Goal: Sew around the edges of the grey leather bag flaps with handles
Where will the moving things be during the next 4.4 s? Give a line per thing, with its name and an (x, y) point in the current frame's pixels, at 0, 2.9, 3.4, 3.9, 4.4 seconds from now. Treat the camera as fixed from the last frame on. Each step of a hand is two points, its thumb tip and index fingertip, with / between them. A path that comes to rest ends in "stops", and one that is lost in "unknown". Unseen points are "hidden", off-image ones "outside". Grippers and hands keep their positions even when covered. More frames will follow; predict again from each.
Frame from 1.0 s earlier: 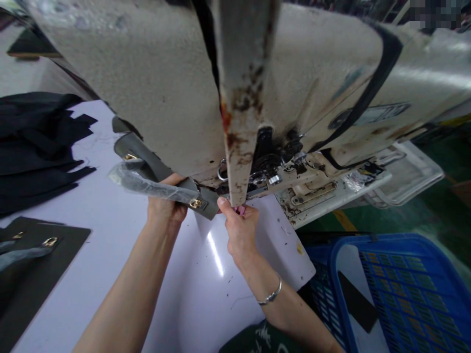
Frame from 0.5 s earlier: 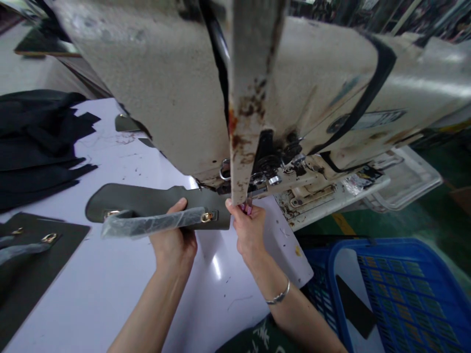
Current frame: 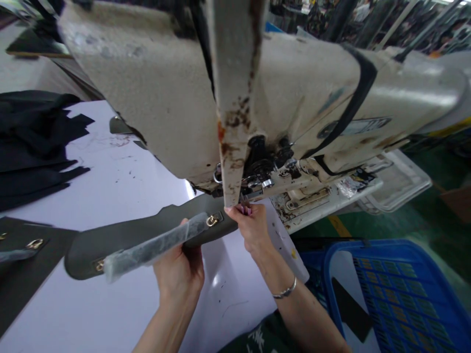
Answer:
grey leather bag flap with wrapped handle: (151, 238) (159, 222) (151, 236) (168, 262) (227, 261)
pink thread snips: (247, 209) (237, 207) (234, 209) (236, 209) (244, 204)
right hand: (226, 207)/(236, 220) (221, 199)/(213, 211) (219, 196)/(211, 211) (219, 197)/(214, 211) (224, 201)/(229, 214)

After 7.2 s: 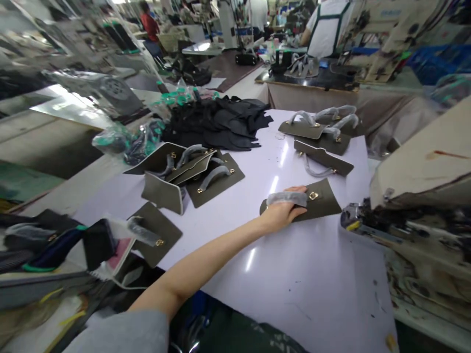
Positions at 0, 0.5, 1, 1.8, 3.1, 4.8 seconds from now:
grey leather bag flap with wrapped handle: (303, 202) (328, 181) stops
grey leather bag flap with wrapped handle: (153, 233) (153, 233) (181, 237) (332, 227) (350, 190) (323, 185)
pink thread snips: hidden hidden (400, 295) (347, 230) (371, 237) (365, 236)
left hand: (306, 207)/(308, 190) (238, 193)/(235, 181) (187, 211)/(188, 211) (306, 228)/(300, 219) (336, 187)/(327, 178) unknown

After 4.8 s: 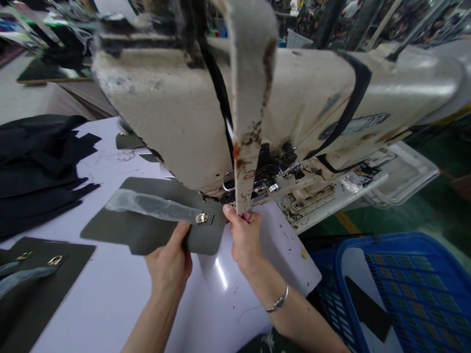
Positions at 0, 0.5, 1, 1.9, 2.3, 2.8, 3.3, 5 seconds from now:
grey leather bag flap with wrapped handle: (183, 191) (183, 191) (183, 191) (162, 197) (160, 193) (155, 192) (164, 162) (164, 162)
grey leather bag flap with wrapped handle: (156, 216) (168, 256) (185, 251) (186, 240) (186, 240) (186, 240) (205, 232) (210, 234)
pink thread snips: (247, 216) (250, 218) (252, 210) (206, 219) (203, 207) (195, 202) (259, 223) (262, 207)
right hand: (226, 206)/(234, 220) (235, 215)/(247, 232) (234, 206)/(241, 218) (207, 202)/(188, 213) (205, 196)/(194, 200) (199, 193)/(188, 198) (237, 218)/(236, 226) (237, 224)/(241, 218)

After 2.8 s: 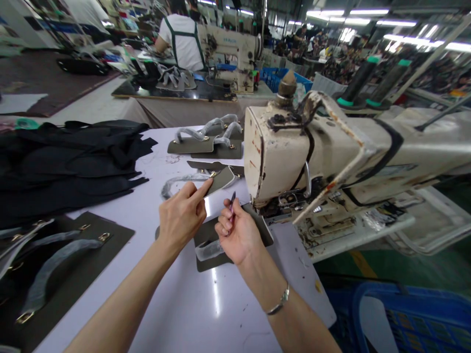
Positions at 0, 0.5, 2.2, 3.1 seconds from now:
grey leather bag flap with wrapped handle: (200, 194) (217, 172) stops
grey leather bag flap with wrapped handle: (219, 240) (234, 238) (234, 241) (231, 236)
pink thread snips: (231, 209) (285, 239) (287, 225) (287, 237)
left hand: (199, 197)/(209, 179) (241, 210)/(240, 209) (258, 246)/(259, 257) (234, 266)/(237, 254)
right hand: (234, 202)/(227, 204) (268, 230)/(263, 237) (264, 235)/(266, 231) (265, 239)/(264, 242)

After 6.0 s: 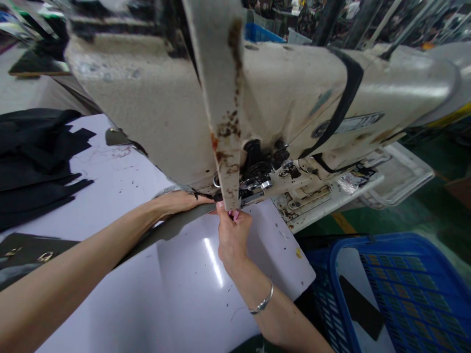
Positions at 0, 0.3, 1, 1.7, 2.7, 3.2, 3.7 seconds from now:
grey leather bag flap with wrapped handle: (162, 230) (169, 254) (239, 249) (233, 250) (235, 251) (234, 240) (231, 233)
pink thread snips: (235, 214) (236, 214) (251, 202) (254, 213) (259, 219) (259, 209) hidden
right hand: (219, 201)/(215, 218) (219, 201)/(217, 215) (224, 208)/(227, 210) (224, 225)/(229, 229) (239, 225)/(241, 233) (233, 215)/(241, 221) (231, 202)/(240, 215)

